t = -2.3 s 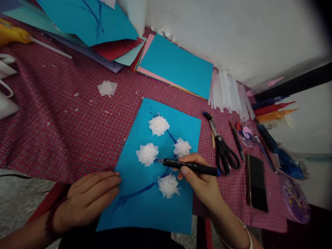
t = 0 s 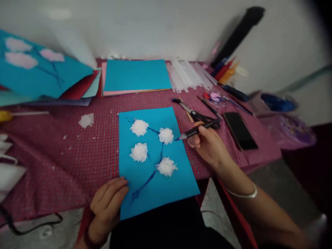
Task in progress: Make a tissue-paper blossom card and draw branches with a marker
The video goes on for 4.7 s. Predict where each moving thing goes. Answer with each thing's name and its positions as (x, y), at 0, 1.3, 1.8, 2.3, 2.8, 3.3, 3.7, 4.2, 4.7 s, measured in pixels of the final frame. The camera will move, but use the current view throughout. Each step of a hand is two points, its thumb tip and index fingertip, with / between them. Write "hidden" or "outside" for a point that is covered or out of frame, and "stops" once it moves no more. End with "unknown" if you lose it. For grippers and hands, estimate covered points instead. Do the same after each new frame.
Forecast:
black marker with blue tip: (198, 129) (192, 147) (193, 155) (191, 160) (192, 158) (193, 158) (192, 159) (199, 153) (196, 149)
right hand: (199, 129)/(196, 129) (191, 144)/(187, 143) (187, 157)/(186, 152) (186, 163)/(185, 157) (188, 162)/(187, 155) (188, 162)/(187, 154) (189, 162)/(187, 154) (200, 152)/(195, 149) (194, 145)/(190, 143)

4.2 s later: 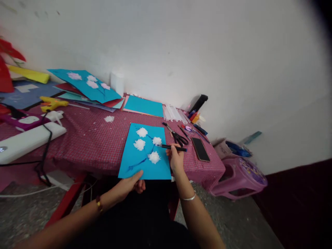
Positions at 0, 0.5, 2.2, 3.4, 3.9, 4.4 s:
blue card with white tissue blossoms: (146, 149) (148, 149) (151, 153) stops
black marker with blue tip: (172, 147) (171, 147) (176, 147) (179, 146) (184, 145) (182, 145)
right hand: (172, 145)/(171, 146) (171, 143)/(169, 144) (178, 143)/(175, 143) (180, 143)/(177, 142) (187, 143)/(182, 145) (183, 142)/(182, 143)

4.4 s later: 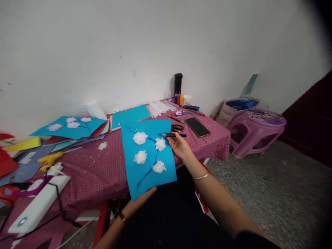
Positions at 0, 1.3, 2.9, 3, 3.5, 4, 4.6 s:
blue card with white tissue blossoms: (149, 156) (138, 146) (134, 136) (134, 136) hidden hidden (138, 139)
black marker with blue tip: (174, 135) (159, 121) (153, 127) (154, 129) (152, 129) (149, 129) (151, 125)
right hand: (174, 132)/(174, 133) (159, 120)/(159, 119) (152, 126)/(151, 129) (153, 128)/(153, 130) (151, 128)/(151, 131) (147, 128)/(148, 131) (149, 123)/(150, 127)

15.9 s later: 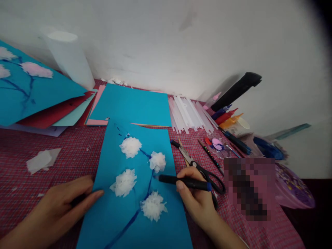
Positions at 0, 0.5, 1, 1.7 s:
black marker with blue tip: (183, 182) (183, 179) (182, 178) (171, 200)
left hand: (97, 193)/(84, 206) (98, 192)/(83, 208) (100, 187)/(82, 207) (103, 188)/(80, 206)
right hand: (178, 181)/(178, 181) (179, 176)/(180, 177) (180, 176)/(180, 178) (165, 201)/(164, 200)

